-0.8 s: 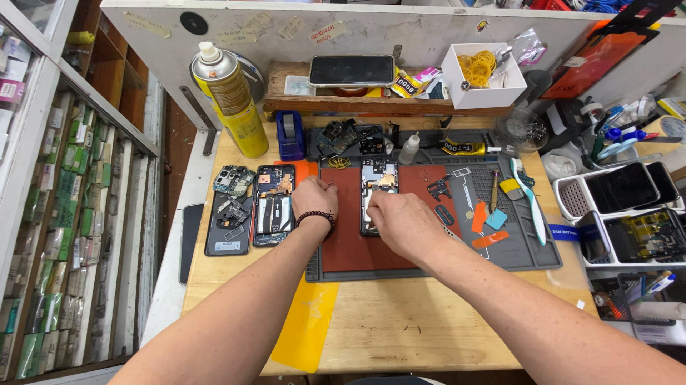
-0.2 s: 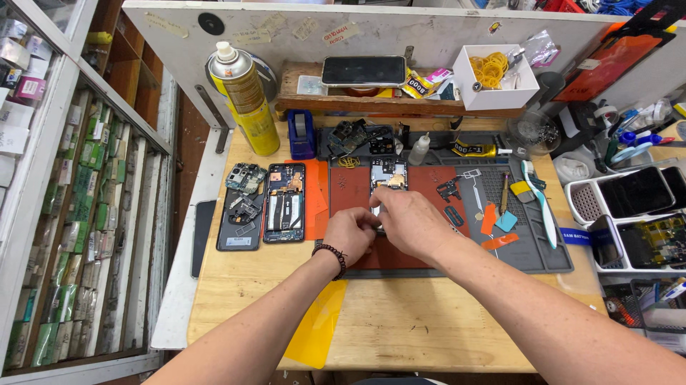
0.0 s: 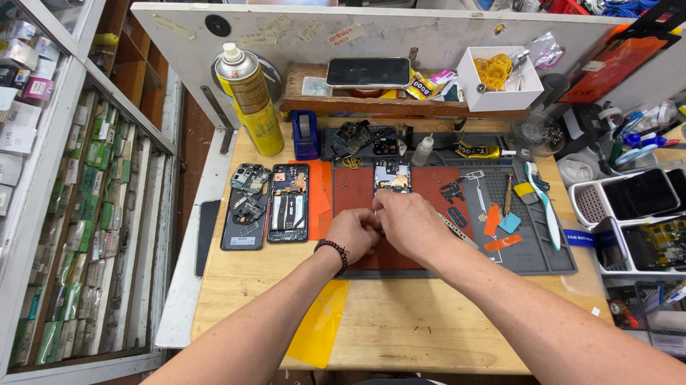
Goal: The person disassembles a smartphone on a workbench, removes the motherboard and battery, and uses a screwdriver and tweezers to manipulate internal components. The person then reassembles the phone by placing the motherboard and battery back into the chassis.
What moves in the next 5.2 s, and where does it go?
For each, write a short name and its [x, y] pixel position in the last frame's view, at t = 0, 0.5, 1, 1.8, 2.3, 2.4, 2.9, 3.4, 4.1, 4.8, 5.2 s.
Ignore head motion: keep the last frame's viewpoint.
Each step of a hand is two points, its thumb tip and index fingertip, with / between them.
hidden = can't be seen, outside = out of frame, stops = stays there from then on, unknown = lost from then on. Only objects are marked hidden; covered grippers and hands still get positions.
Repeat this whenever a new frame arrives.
brass precision screwdriver: hidden hidden hidden [422, 209] [445, 220] [445, 219] [441, 221] [449, 210] [504, 221] [494, 229] [488, 234]
curved silver tweezers: [454, 229] [454, 229] [454, 229] [454, 229] [454, 229] [454, 229] [454, 229] [454, 229] [454, 229] [443, 219] [430, 226]
left hand: [376, 233]/[381, 229] [376, 230]/[379, 231] [376, 230]/[379, 229] [347, 206]/[346, 207] [341, 191]/[341, 187] [340, 192]/[341, 188] [367, 213]/[367, 211] [376, 241]/[371, 224] [371, 224]/[366, 225] [392, 243]/[384, 225] [393, 241]/[390, 225]
right hand: [380, 212]/[380, 209] [375, 217]/[361, 215] [375, 215]/[373, 212] [412, 204]/[411, 195] [435, 212]/[435, 205] [436, 213]/[435, 205] [431, 214]/[430, 210] [456, 198]/[455, 198] [504, 222]/[510, 230] [443, 223]/[447, 218] [431, 230]/[433, 225]

